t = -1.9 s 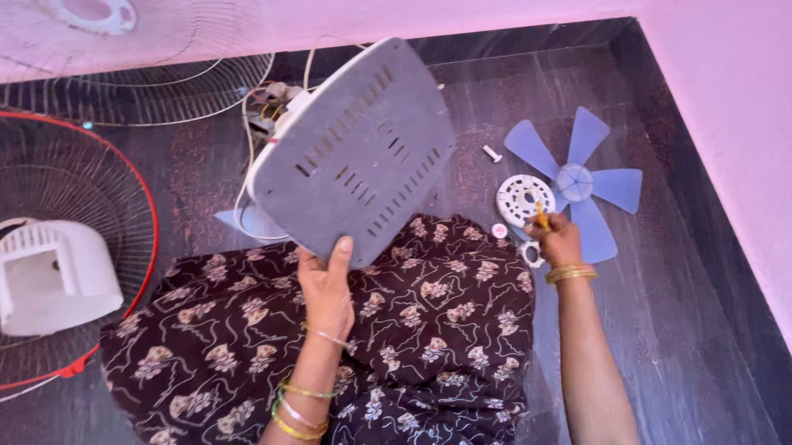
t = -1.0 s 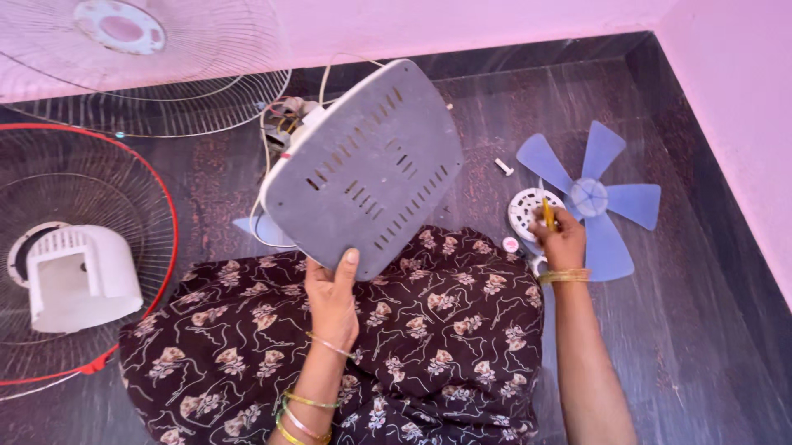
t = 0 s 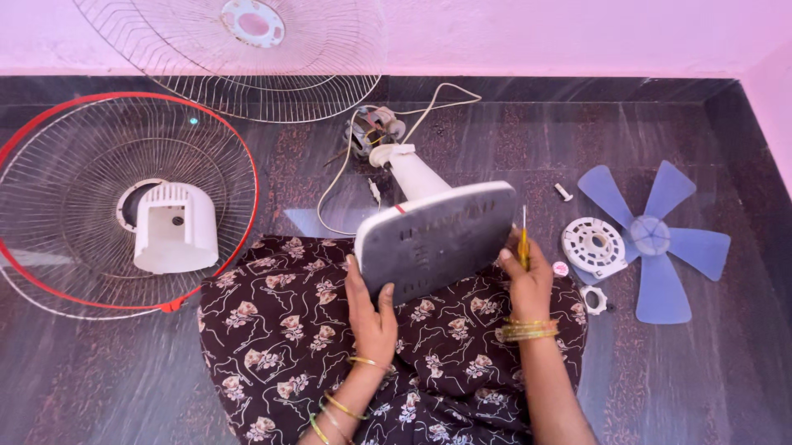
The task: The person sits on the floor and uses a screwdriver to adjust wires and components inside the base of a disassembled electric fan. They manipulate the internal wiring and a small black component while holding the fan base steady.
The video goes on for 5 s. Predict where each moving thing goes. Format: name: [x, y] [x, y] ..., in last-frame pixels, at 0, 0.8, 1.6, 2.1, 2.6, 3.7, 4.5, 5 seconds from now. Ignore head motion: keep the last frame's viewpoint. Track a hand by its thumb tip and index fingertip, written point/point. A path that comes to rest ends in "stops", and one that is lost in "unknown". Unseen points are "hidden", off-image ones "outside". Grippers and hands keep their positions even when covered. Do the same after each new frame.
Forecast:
yellow-handled screwdriver: [523, 244] [514, 254] [629, 278] [664, 236] [597, 232] [516, 236] [540, 219] [532, 229]
grey slotted base cover plate: [438, 245] [455, 277] [529, 320] [577, 231] [561, 156] [504, 172] stops
white fan base with stand and motor: [418, 195] [426, 225] [429, 223] [426, 215] [427, 217] [427, 226] [415, 218] [415, 223]
left hand: [389, 284]/[350, 256] [403, 318]/[400, 303] [417, 358]/[411, 315] [379, 285]/[354, 239] [390, 277]/[376, 246] [384, 275]/[379, 248] [339, 270]/[355, 241] [337, 267]/[358, 245]
right hand: [504, 254]/[512, 233] [499, 265]/[500, 248] [608, 287]/[611, 291] [652, 235]/[647, 235] [592, 212]/[588, 202] [497, 241]/[502, 221] [508, 235]/[525, 191] [498, 241]/[519, 200]

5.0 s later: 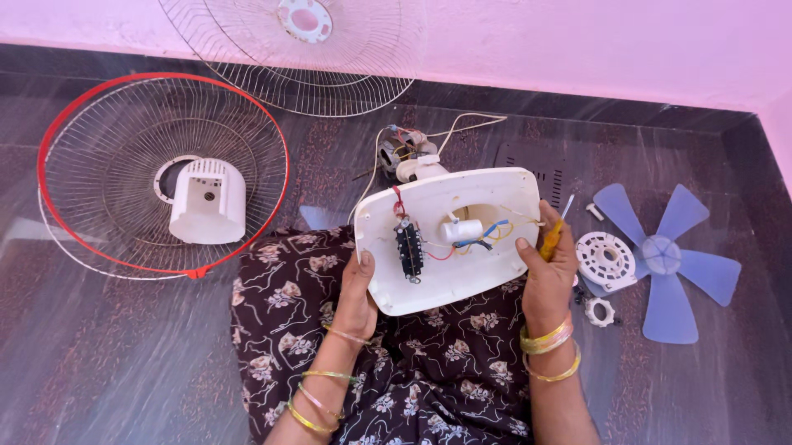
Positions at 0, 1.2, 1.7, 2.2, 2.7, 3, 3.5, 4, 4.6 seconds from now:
yellow-handled screwdriver: [553, 235] [539, 245] [538, 247] [540, 245] [539, 244] [539, 245] [542, 245] [542, 245] [560, 265]
white fan base with stand and motor: [443, 220] [450, 233] [453, 236] [454, 235] [453, 234] [453, 235] [455, 237] [454, 236] [445, 232]
left hand: [366, 254]/[384, 237] [414, 301]/[414, 260] [416, 301]/[410, 255] [416, 296]/[410, 261] [415, 297]/[410, 263] [415, 300]/[414, 266] [416, 298]/[402, 261] stops
right hand: [519, 244]/[543, 207] [506, 251]/[525, 228] [508, 253]/[524, 230] [509, 254]/[525, 228] [508, 253]/[523, 227] [507, 252]/[523, 227] [511, 253]/[523, 229] [511, 253]/[522, 229] [529, 259]/[555, 232]

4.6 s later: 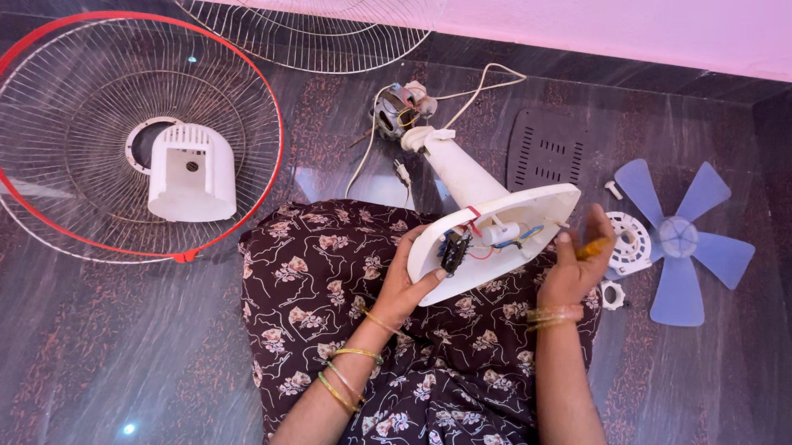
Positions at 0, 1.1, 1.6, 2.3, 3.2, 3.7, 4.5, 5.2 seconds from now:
yellow-handled screwdriver: [596, 246] [488, 281] [503, 275] [495, 246] [497, 245] stops
left hand: [443, 275]/[428, 229] [449, 279]/[442, 237] [455, 280]/[448, 239] [453, 284]/[446, 228] [445, 251]/[451, 223] [446, 248]/[448, 227] [449, 246]/[446, 233] [449, 256]/[456, 232]
right hand: [562, 237]/[595, 211] [468, 280]/[483, 251] [492, 286]/[501, 258] [468, 243]/[481, 234] [472, 251]/[477, 238] [467, 251]/[476, 240] [469, 256]/[477, 235] [471, 256]/[477, 244]

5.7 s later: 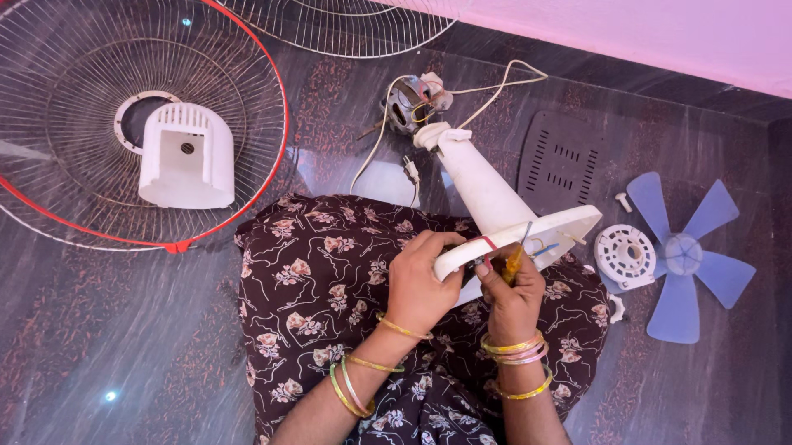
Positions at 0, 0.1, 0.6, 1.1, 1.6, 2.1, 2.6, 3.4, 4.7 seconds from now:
yellow-handled screwdriver: [515, 258] [515, 258] [521, 296] [469, 324] [465, 307] [464, 305] [467, 324] [468, 342] [530, 239]
white fan base with stand and motor: [504, 220] [504, 220] [506, 227] [510, 229] [510, 229] [510, 231] [509, 231] [507, 230] [491, 207]
left hand: [458, 262]/[460, 240] [455, 262]/[462, 242] [454, 261]/[460, 241] [456, 277]/[468, 242] [458, 281]/[470, 241] [458, 282]/[471, 243] [493, 270]/[470, 251] [485, 264]/[466, 248] [470, 277]/[451, 261]
right hand: [480, 265]/[488, 256] [480, 264]/[489, 255] [513, 307]/[524, 274] [477, 323]/[465, 292] [476, 302]/[466, 278] [475, 301]/[466, 277] [470, 305]/[471, 281] [469, 344]/[460, 320] [513, 241]/[508, 236]

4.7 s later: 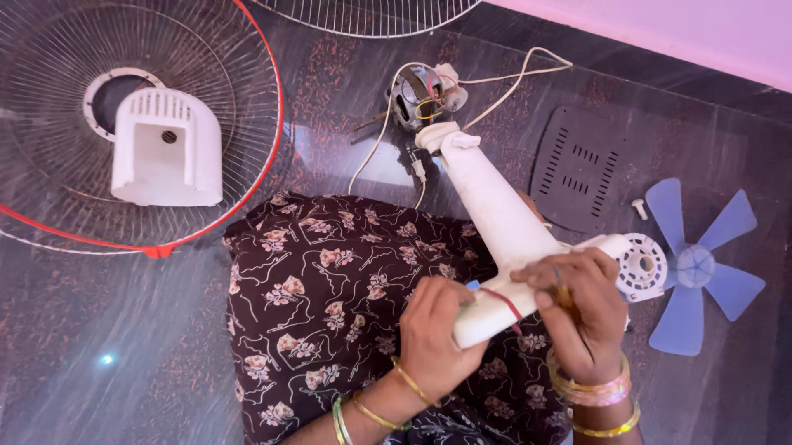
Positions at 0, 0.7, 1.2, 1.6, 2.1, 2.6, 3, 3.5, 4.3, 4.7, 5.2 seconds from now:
yellow-handled screwdriver: [563, 294] [564, 302] [563, 292] [639, 339] [522, 354] [526, 358] [526, 355] [524, 353] [521, 349] [521, 349] [523, 343]
white fan base with stand and motor: [517, 247] [510, 241] [518, 266] [528, 277] stops
left hand: [487, 320]/[467, 303] [485, 336]/[472, 308] [481, 317]/[470, 295] [495, 310]/[477, 288] [488, 316]/[484, 286] [488, 313]/[485, 288] stops
right hand: [542, 293]/[537, 286] [538, 293]/[542, 294] [539, 296]/[528, 285] [617, 325]/[620, 311] [531, 377]/[526, 340] [536, 377]/[528, 347] [537, 371]/[530, 340] [535, 370]/[526, 340] [534, 367]/[524, 334] [534, 368]/[524, 334] [527, 360]/[523, 329]

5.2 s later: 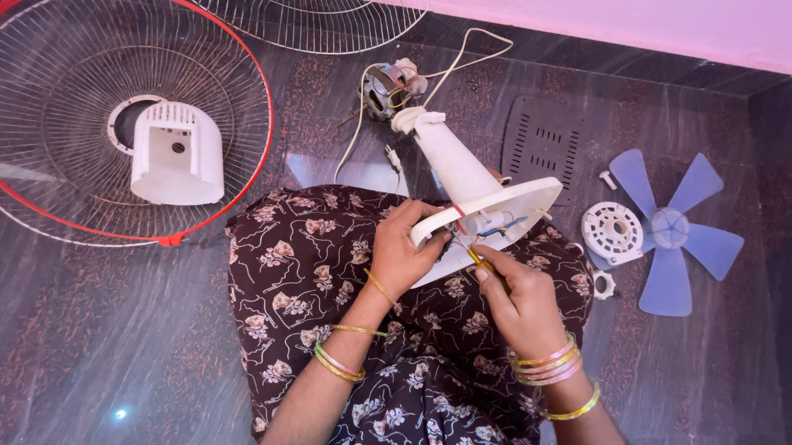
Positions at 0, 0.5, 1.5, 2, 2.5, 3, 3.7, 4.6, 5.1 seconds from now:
yellow-handled screwdriver: [479, 260] [474, 254] [482, 257] [484, 262] [497, 260] [475, 243] [481, 249] [476, 252] [488, 253]
left hand: [447, 236]/[439, 217] [446, 235]/[440, 216] [448, 235]/[441, 216] [446, 236]/[443, 215] [433, 235]/[442, 208] stops
right hand: [482, 273]/[479, 249] [489, 282]/[469, 238] [491, 274]/[473, 240] [492, 280]/[479, 244] [477, 275]/[474, 254] [453, 249]/[458, 224] [460, 258]/[467, 229] [458, 261]/[460, 235] [474, 266]/[477, 233]

